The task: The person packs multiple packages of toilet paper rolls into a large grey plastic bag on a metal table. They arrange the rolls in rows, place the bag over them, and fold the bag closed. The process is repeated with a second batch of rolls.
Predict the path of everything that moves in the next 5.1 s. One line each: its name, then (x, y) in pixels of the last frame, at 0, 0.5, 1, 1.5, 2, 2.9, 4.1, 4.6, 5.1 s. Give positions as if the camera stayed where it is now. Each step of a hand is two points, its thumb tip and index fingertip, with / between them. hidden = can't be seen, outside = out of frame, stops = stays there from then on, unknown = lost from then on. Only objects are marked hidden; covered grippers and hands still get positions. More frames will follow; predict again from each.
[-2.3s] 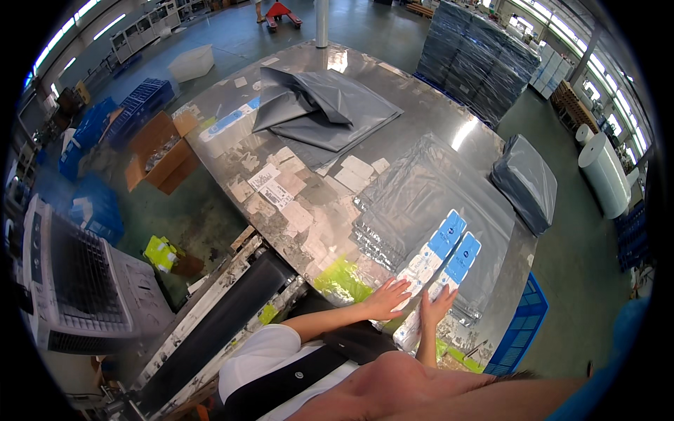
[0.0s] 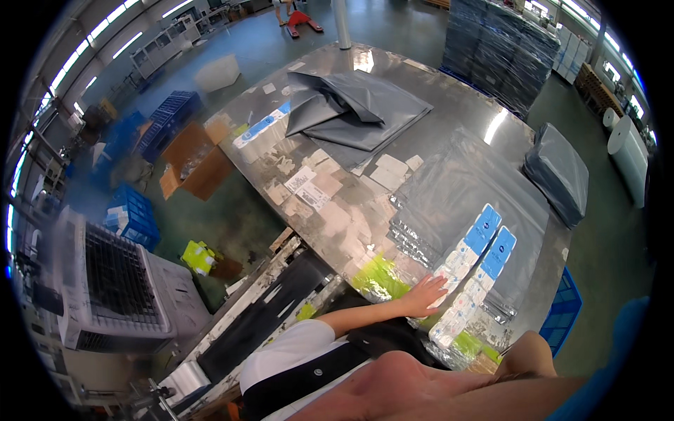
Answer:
blue and white toilet paper pack: (184, 381) (184, 381) (184, 381) (184, 381) (184, 381) (343, 213) (387, 221) (447, 253) (441, 256)

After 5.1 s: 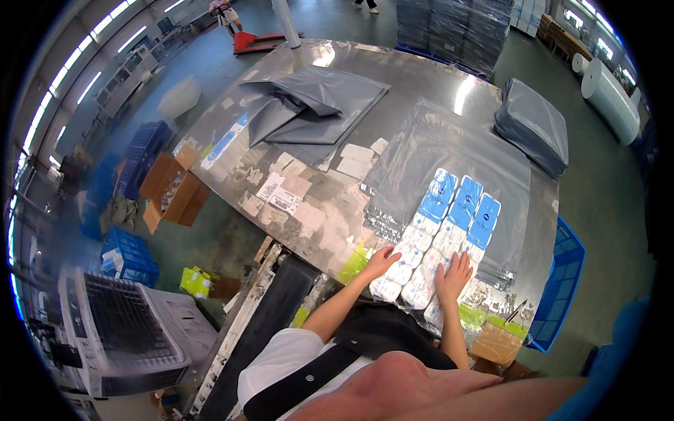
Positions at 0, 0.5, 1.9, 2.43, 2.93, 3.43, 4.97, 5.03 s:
left hand: (400, 255)/(396, 248) (413, 274)/(404, 247) (165, 398)/(352, 420) (108, 344)/(93, 357) outside/(529, 397) (454, 377)/(484, 351) (273, 211)/(274, 212) (282, 214)/(276, 211)

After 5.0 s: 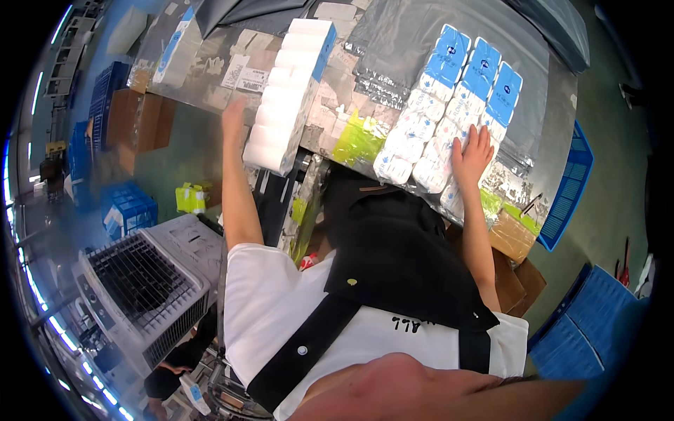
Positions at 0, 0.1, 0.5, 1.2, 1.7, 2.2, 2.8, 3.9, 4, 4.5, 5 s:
blue and white toilet paper pack: (488, 136) (488, 136) (488, 136) (488, 136) (488, 136) (488, 136) (488, 136) (512, 159) stops
blue and white toilet paper pack: (290, 95) (290, 95) (295, 89) (358, 85) (340, 85) (344, 82) (388, 87) (399, 107) (398, 107) stops
left hand: (238, 100)/(242, 100) (249, 100)/(244, 99) (312, 104)/(274, 83) (336, 71)/(327, 62) (342, 90)/(326, 77) (361, 97)/(327, 66) (395, 88)/(364, 66) (399, 118)/(375, 85) (398, 116)/(373, 84) (399, 115)/(372, 85) (393, 107)/(367, 86)
right hand: (457, 141)/(473, 127) (455, 140)/(472, 126) (458, 141)/(475, 128) (456, 142)/(474, 127) (454, 142)/(472, 126) (456, 144)/(474, 126) (467, 152)/(490, 140) (505, 170)/(517, 172) (505, 169)/(517, 171) stops

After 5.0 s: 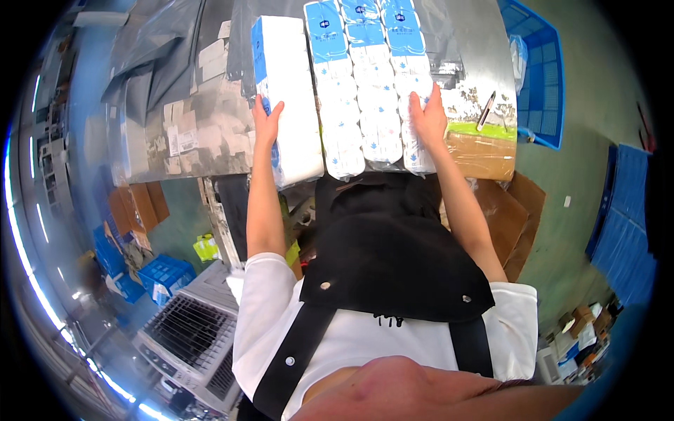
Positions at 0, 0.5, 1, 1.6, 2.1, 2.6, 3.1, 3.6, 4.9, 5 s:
blue and white toilet paper pack: (413, 80) (413, 79) (415, 77) (430, 75) (446, 79) (449, 80) (440, 79) (422, 83) (427, 114) (427, 114)
blue and white toilet paper pack: (374, 74) (374, 74) (374, 74) (376, 78) (414, 78) (421, 77) (408, 75) (392, 79) (394, 119) (394, 119)
blue and white toilet paper pack: (336, 86) (336, 86) (336, 86) (368, 83) (397, 86) (398, 86) (379, 84) (356, 94) (347, 121) (347, 121)
blue and white toilet paper pack: (286, 98) (285, 96) (291, 95) (300, 102) (333, 93) (339, 93) (321, 92) (305, 92) (313, 122) (313, 122)
blue and white toilet paper pack: (236, 284) (236, 284) (236, 284) (236, 284) (201, 139) (189, 124) (202, 109) (263, 98) (276, 125) (276, 125)
large grey plastic bag: (337, 11) (337, 11) (337, 11) (337, 11) (337, 11) (337, 11) (337, 11) (337, 11) (342, 4) outside
left hand: (281, 102)/(258, 96) (278, 97)/(258, 98) (288, 96)/(262, 97) (276, 106)/(263, 103) (227, 146)/(195, 147) (230, 126)/(196, 120) (233, 108)/(205, 97) (251, 87)/(268, 83) (268, 56)/(267, 55) (259, 45)/(258, 46)
right hand: (413, 96)/(436, 85) (413, 95)/(435, 80) (417, 95)/(437, 81) (428, 94)/(448, 83) (434, 94)/(458, 85) (438, 96)/(460, 89) (429, 94)/(451, 87) (448, 72)/(439, 74) (436, 38)/(440, 41) (437, 28)/(439, 32)

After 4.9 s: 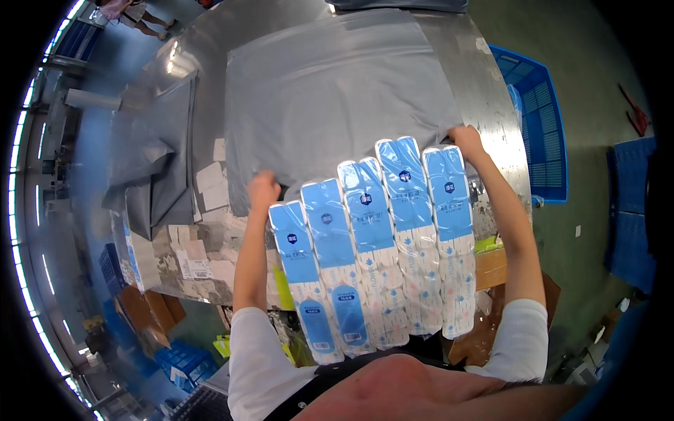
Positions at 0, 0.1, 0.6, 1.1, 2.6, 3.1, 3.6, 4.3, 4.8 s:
blue and white toilet paper pack: (455, 244) (455, 244) (455, 244) (455, 244) (455, 244) (455, 244) (455, 244) (497, 253) (577, 267)
blue and white toilet paper pack: (416, 238) (416, 238) (416, 238) (416, 238) (416, 238) (416, 238) (416, 238) (434, 241) (477, 249)
blue and white toilet paper pack: (377, 258) (377, 258) (377, 258) (377, 258) (377, 258) (377, 258) (377, 258) (367, 288) (337, 365)
blue and white toilet paper pack: (338, 272) (338, 272) (338, 272) (338, 272) (338, 272) hidden hidden hidden (229, 407)
blue and white toilet paper pack: (303, 286) (303, 286) (303, 286) (303, 286) (303, 286) hidden hidden hidden (148, 321)
large grey plastic bag: (342, 105) (339, 97) (357, 145) (353, 130) (349, 137) (341, 150) (351, 183) (354, 188) (354, 222)
left hand: (272, 185)/(271, 184) (261, 176)/(260, 177) (270, 236)/(266, 230) (278, 218)/(265, 209) (273, 253)/(273, 253) (280, 270)/(276, 273) (283, 296)/(277, 295) (280, 290)/(277, 286) (106, 334)/(104, 320)
right hand: (451, 141)/(454, 142) (451, 130)/(453, 133) (471, 187)/(471, 178) (465, 165)/(464, 158) (454, 187)/(457, 186) (446, 245)/(448, 244) (462, 271)/(465, 271) (448, 280)/(449, 275) unknown

